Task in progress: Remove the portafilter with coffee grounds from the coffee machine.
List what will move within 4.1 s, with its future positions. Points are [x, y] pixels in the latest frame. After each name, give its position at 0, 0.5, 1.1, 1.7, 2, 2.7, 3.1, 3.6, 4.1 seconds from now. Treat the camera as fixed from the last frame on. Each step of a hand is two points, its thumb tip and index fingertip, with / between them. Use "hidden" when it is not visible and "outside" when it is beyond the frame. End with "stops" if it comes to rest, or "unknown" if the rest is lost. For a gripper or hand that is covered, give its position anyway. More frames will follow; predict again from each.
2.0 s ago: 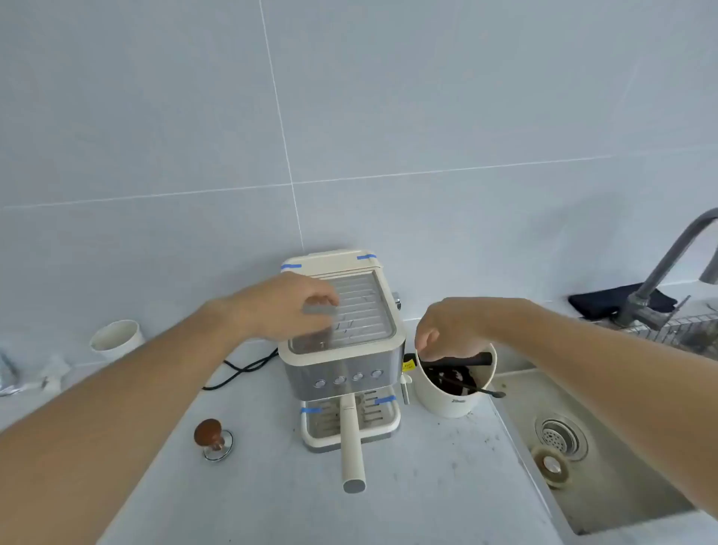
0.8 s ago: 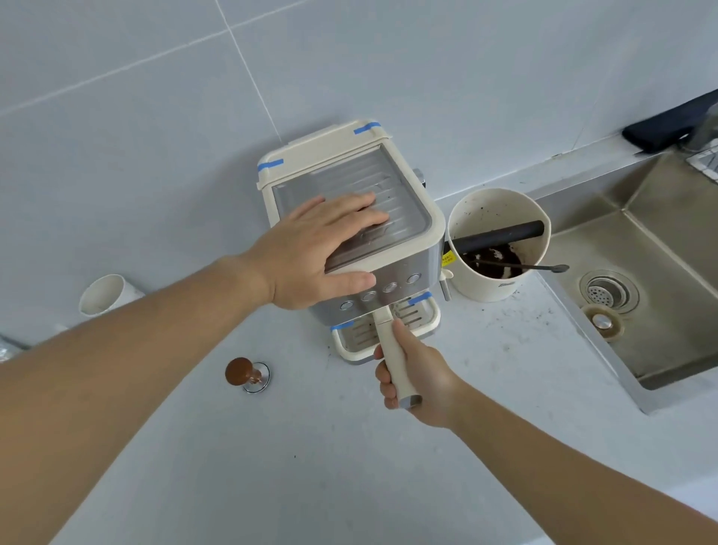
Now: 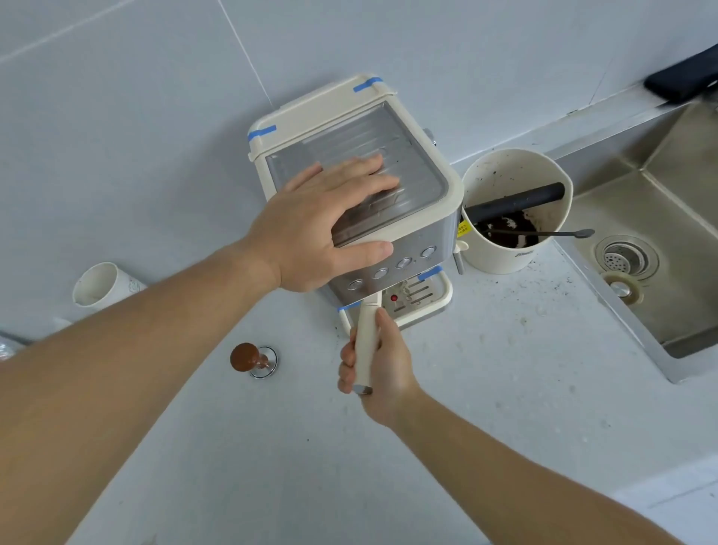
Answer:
portafilter with cream handle: [368, 320] [338, 322] [359, 326] [404, 364] [442, 365] [564, 325] [604, 264] [589, 212] [566, 197]
left hand: [387, 242]/[396, 177] [383, 241]/[391, 176] [382, 240]/[389, 175] [385, 242]/[390, 173] [388, 243]/[386, 169] [423, 181]/[401, 154] [425, 156]/[399, 145] [419, 152]/[397, 133] [417, 150]/[395, 132]
right hand: [373, 314]/[354, 345] [348, 306]/[320, 331] [353, 331]/[333, 355] [405, 372]/[387, 393] [446, 372]/[432, 401] [569, 333]/[547, 365] [610, 281]/[569, 291] [591, 229]/[550, 231] [569, 221]/[548, 225]

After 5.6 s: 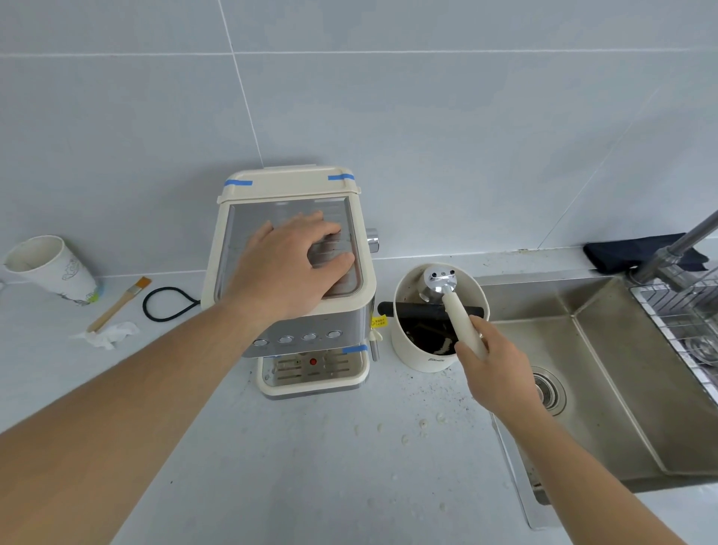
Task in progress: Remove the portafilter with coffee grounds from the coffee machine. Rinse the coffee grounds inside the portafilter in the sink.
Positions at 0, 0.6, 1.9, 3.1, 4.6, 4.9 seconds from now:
portafilter with cream handle: [454, 309] [454, 308] [456, 309] [474, 337] outside outside
left hand: [349, 251]/[341, 226] [349, 249]/[339, 225] [348, 251]/[339, 225] [346, 249]/[337, 231] [680, 307]/[672, 311] outside
right hand: [462, 343]/[464, 324] [461, 340]/[468, 321] [459, 340]/[471, 322] [486, 360]/[452, 346] outside outside

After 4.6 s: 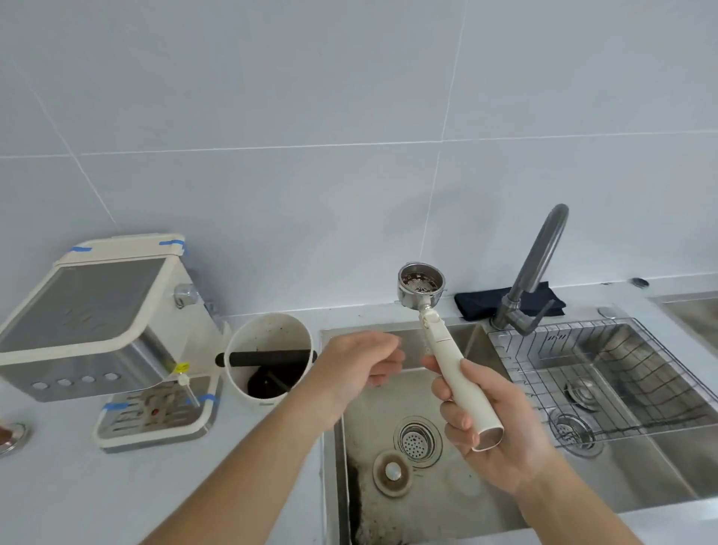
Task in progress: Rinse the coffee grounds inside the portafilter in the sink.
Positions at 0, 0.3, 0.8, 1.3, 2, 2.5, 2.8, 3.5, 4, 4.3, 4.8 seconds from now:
portafilter with cream handle: [443, 346] [492, 354] [497, 370] [493, 364] [499, 373] [500, 372] [499, 369] [504, 365] [504, 375] [489, 378] [472, 368]
left hand: [393, 342]/[400, 347] [471, 333]/[483, 346] [492, 354]/[495, 365] [495, 349]/[501, 355] [502, 361]/[511, 364] [503, 358]/[511, 360] [502, 357]/[511, 358] [506, 361]/[522, 356] [510, 359]/[517, 367] [501, 366]/[504, 377] [483, 356]/[496, 354]
right hand: [462, 380]/[417, 366] [516, 384]/[465, 378] [508, 398]/[492, 394] [565, 320]/[562, 311] [557, 307]/[559, 311] stops

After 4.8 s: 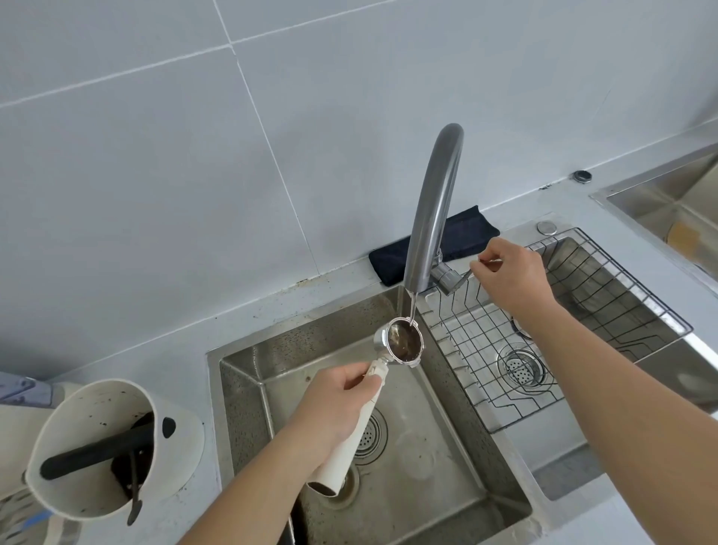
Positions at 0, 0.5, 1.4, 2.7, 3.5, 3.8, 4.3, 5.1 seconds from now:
portafilter with cream handle: [367, 399] [378, 385] [404, 386] [385, 359] [382, 405] [380, 410] [381, 411] [392, 388]
left hand: [382, 371]/[395, 372] [386, 367]/[400, 353] [410, 362]/[424, 374] [392, 344]/[402, 319] [392, 380]/[401, 377] [390, 385]/[398, 384] [394, 390]/[403, 387] [403, 369]/[410, 359]

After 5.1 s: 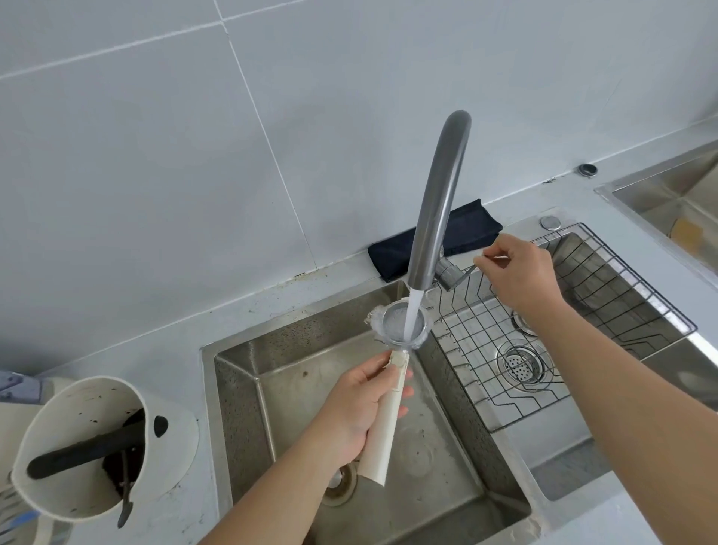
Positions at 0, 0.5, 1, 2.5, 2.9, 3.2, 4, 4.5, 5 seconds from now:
portafilter with cream handle: [392, 388] [401, 364] [405, 352] [367, 416] [366, 410] [380, 411] [374, 410] [357, 396] [332, 380]
left hand: [403, 368]/[410, 358] [401, 345]/[418, 354] [411, 345]/[415, 345] [379, 402]/[390, 405] [380, 392]/[395, 387] [393, 392]/[407, 389] [388, 393]/[399, 383] [370, 385]/[369, 362] [347, 386]/[345, 357]
right hand: [481, 255]/[487, 262] [482, 255]/[488, 261] [481, 255]/[486, 261] [481, 255]/[487, 260] [480, 255]/[486, 261] [480, 256]/[486, 260] [477, 251]/[482, 253] [474, 246]/[475, 244] [479, 245]/[476, 247]

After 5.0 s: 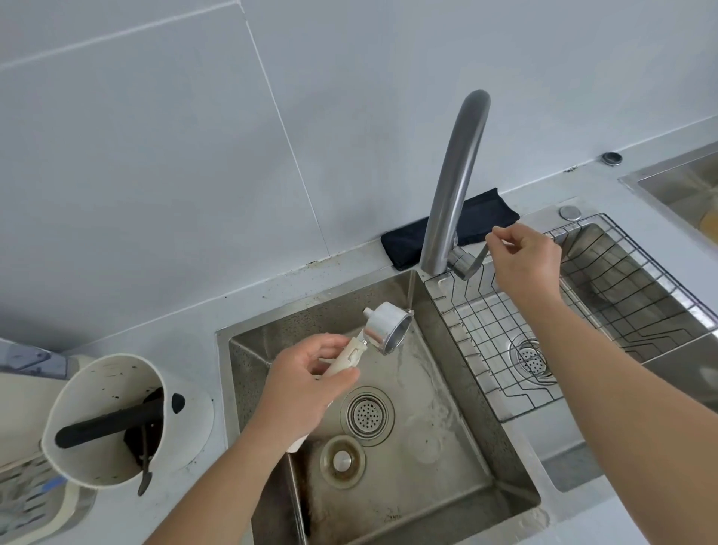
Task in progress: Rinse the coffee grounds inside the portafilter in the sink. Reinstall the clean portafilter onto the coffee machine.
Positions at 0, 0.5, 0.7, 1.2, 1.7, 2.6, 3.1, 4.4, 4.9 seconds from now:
portafilter with cream handle: [343, 363] [328, 365] [328, 361] [326, 360] [331, 367] [325, 414] [275, 428] outside outside
left hand: [358, 370]/[356, 341] [338, 366]/[349, 342] [329, 363]/[343, 341] [324, 359]/[340, 340] [343, 371]/[353, 346] [338, 399]/[340, 382] [284, 402]/[290, 388] outside outside
right hand: [495, 232]/[491, 235] [497, 234]/[492, 235] [497, 235]/[493, 235] [496, 235]/[492, 236] [495, 236]/[492, 238] [489, 266]/[497, 231] [377, 413]/[371, 419] outside outside

